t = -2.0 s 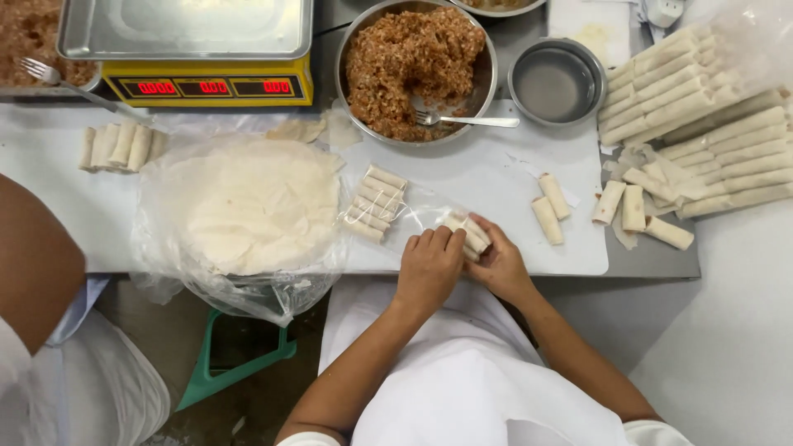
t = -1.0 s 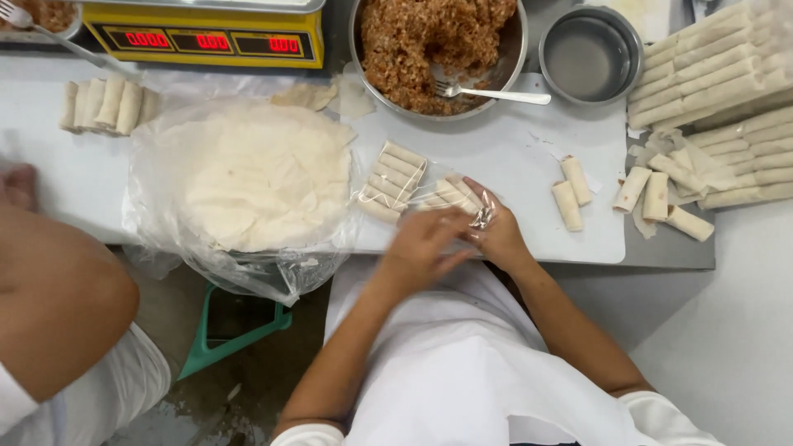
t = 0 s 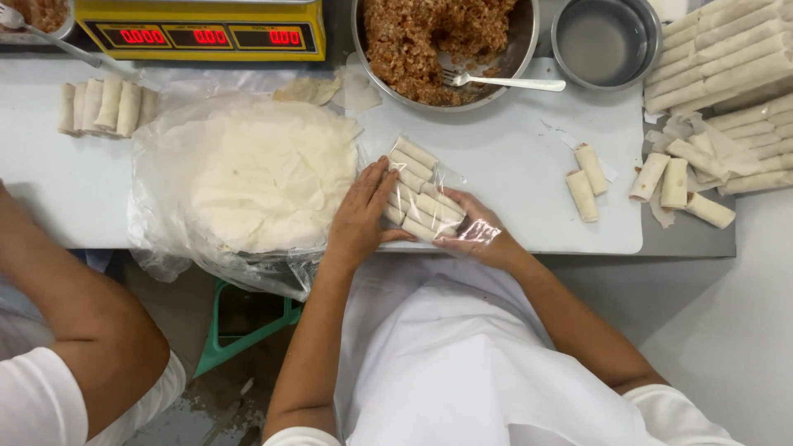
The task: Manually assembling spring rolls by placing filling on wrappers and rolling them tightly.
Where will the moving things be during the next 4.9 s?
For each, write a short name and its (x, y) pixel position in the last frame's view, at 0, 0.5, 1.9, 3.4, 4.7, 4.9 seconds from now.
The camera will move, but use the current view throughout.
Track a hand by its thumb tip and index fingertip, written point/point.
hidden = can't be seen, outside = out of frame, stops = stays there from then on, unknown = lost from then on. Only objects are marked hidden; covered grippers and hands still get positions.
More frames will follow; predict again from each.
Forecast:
pair of spring rolls: (587, 183) (587, 183) (592, 161) (497, 215) (471, 187) (473, 186)
left hand: (417, 237)/(397, 171) (419, 242)/(398, 175) (581, 143)/(592, 134) (464, 209)/(479, 174) (509, 201)/(501, 207) (505, 201)/(499, 208)
right hand: (435, 241)/(443, 186) (450, 250)/(439, 187) (614, 161)/(617, 141) (484, 224)/(522, 191) (486, 222)/(530, 183) (490, 224)/(541, 184)

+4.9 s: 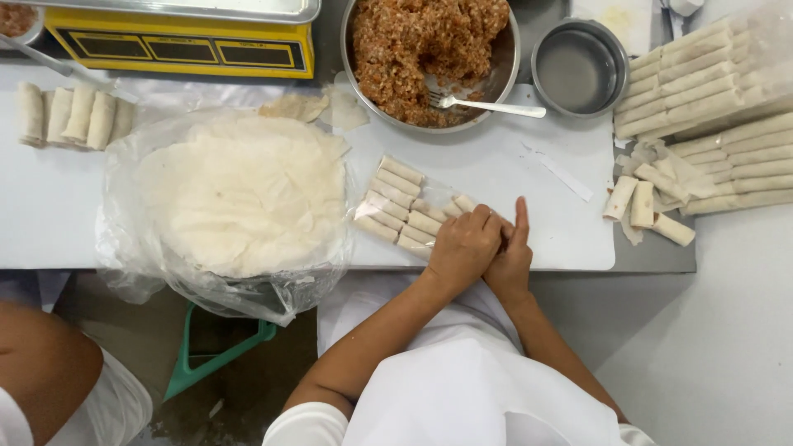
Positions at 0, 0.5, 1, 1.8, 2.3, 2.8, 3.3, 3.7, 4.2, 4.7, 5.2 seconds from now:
left hand: (493, 223)/(488, 230) (492, 227)/(489, 229) (492, 225)/(490, 225) (477, 251)/(491, 219) (455, 252)/(465, 215) (464, 251)/(472, 241) (480, 267)/(474, 231) (477, 252)/(483, 238) (498, 234)/(495, 238) (421, 231)/(413, 184) (431, 275)/(441, 212)
right hand: (477, 243)/(526, 206) (487, 249)/(529, 201) (492, 243)/(503, 200) (482, 211)/(487, 205) (499, 223)/(500, 217) (500, 258)/(491, 243) (523, 291)/(524, 296) (504, 267)/(512, 230) (535, 237)/(509, 206) (527, 225)/(498, 206) (516, 237)/(493, 218)

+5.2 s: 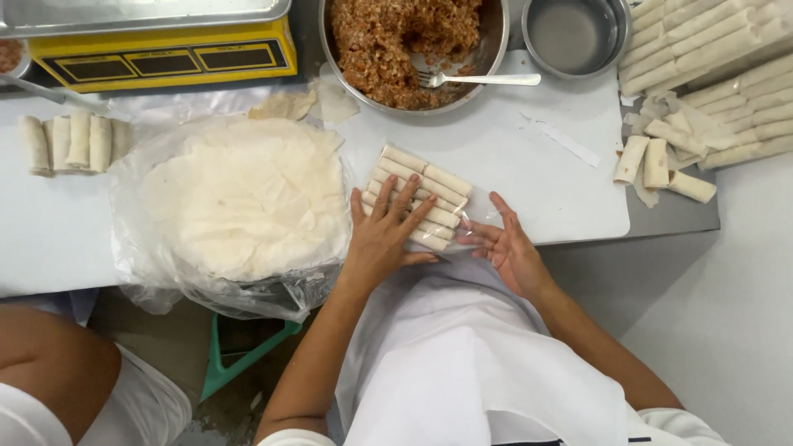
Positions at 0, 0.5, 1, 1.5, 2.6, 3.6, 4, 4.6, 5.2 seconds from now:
clear plastic bag of spring rolls: (416, 198) (416, 200) (415, 198) (413, 199) (413, 201) (411, 209) (448, 308) outside outside
left hand: (435, 261)/(437, 198) (437, 271)/(448, 203) (444, 268)/(438, 195) (440, 267)/(432, 191) (440, 264)/(437, 191) (477, 259)/(479, 242) (427, 234)/(398, 166) (160, 30)/outside (386, 208)/(386, 214)
right hand: (518, 214)/(494, 196) (510, 210)/(494, 187) (515, 210)/(495, 188) (489, 238)/(487, 196) (468, 231)/(489, 178) (487, 247)/(485, 199) (431, 200)/(439, 188) (537, 223)/(532, 205) (517, 217)/(501, 220)

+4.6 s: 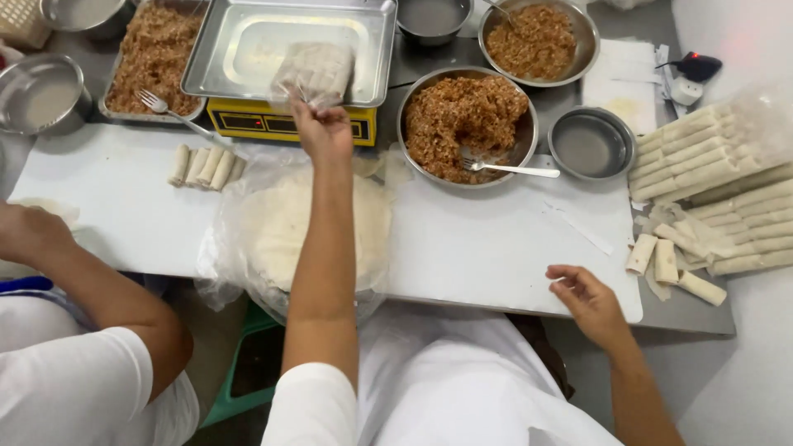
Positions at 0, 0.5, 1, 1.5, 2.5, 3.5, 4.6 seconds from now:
clear plastic bag of spring rolls: (315, 77) (306, 66) (320, 64) (404, 98) (787, 201) (743, 227) (743, 227)
single spring roll: (703, 289) (703, 289) (703, 289) (703, 289) (703, 289) (684, 283) (680, 273)
torn wrapper scraps: (694, 230) (694, 230) (694, 230) (694, 230) hidden (659, 245) (690, 102)
left hand: (297, 102)/(297, 85) (425, 251)/(424, 256) (328, 113)/(324, 98) (379, 27)/(387, 37) outside (667, 231)/(668, 228) (368, 255)/(358, 226)
right hand: (553, 285)/(550, 270) (536, 280)/(522, 282) (541, 281)/(533, 277) (712, 259)/(721, 248) (632, 257)/(637, 229) (676, 287)/(693, 282) (713, 122)/(716, 105)

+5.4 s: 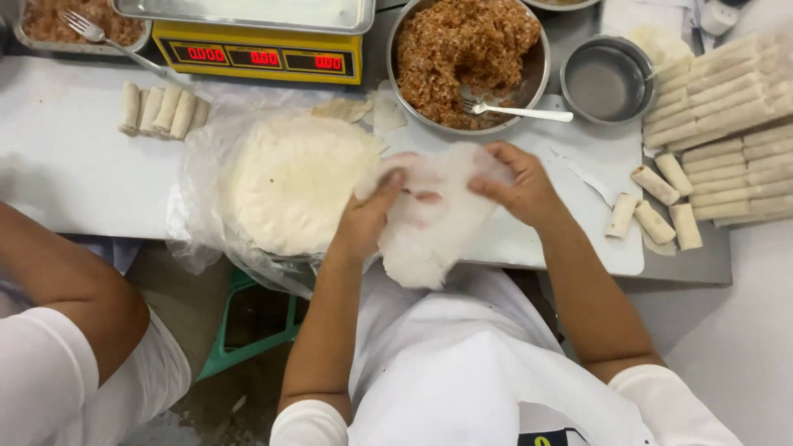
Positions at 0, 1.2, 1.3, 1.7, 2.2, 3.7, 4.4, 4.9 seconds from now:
thin spring roll wrapper: (431, 211) (460, 200) (462, 201) (459, 197) (455, 202) (458, 200) (458, 200) (468, 187)
metal fork: (515, 111) (515, 111) (515, 111) (515, 111) (515, 111) (509, 215) (503, 225) (503, 96)
dollop of meat filling: hidden hidden hidden hidden hidden (468, 214) (467, 235) (464, 200)
left hand: (399, 171)/(416, 154) (419, 195)/(424, 171) (421, 207)/(427, 192) (465, 246)/(467, 218) (449, 249)/(442, 215) (453, 255)/(458, 252) (454, 252)/(458, 251) (453, 196)/(455, 180)
right hand: (469, 185)/(476, 151) (500, 205)/(496, 190) (516, 197)/(511, 186) (573, 121)/(575, 106) (437, 188)/(444, 154) (544, 215)/(530, 211) (531, 225)/(524, 224) (496, 137)/(489, 122)

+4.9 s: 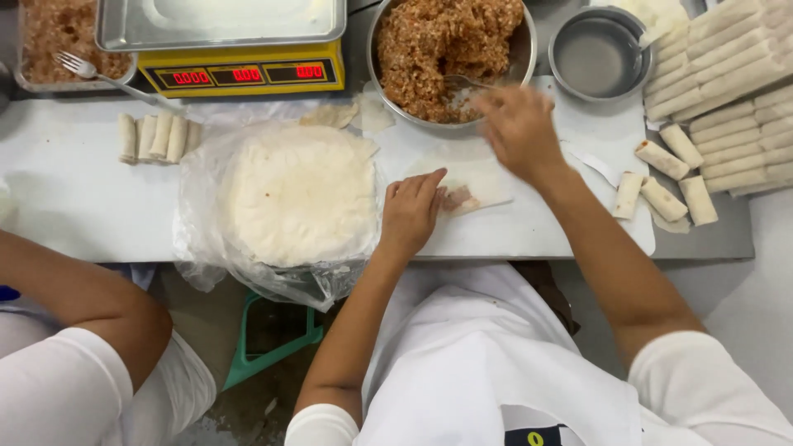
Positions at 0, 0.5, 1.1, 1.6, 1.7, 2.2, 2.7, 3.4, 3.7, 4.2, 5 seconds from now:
thin spring roll wrapper: (461, 183) (465, 205) (463, 207) (468, 209) (470, 205) (486, 207) (479, 215) (486, 209) (483, 208) (481, 212) (472, 211)
dollop of meat filling: (456, 198) hidden hidden (472, 235) (472, 230) hidden hidden hidden hidden hidden hidden
left hand: (444, 195)/(445, 179) (461, 237)/(458, 237) (477, 242)/(476, 237) (454, 240)/(446, 222) (432, 247)/(422, 222) (490, 253)/(486, 221) (480, 251)/(486, 222) (475, 245)/(496, 224) (467, 244)/(481, 225) (497, 174)/(502, 179) (473, 175)/(480, 173)
right hand: (482, 130)/(474, 115) (471, 241)/(465, 222) (475, 220)/(471, 203) (496, 237)/(489, 217) (483, 241)/(478, 219) (508, 230)/(497, 216) (459, 204)/(453, 169) (516, 236)/(518, 220) (492, 243)/(489, 231) (492, 247)/(479, 238) (491, 234)/(485, 216)

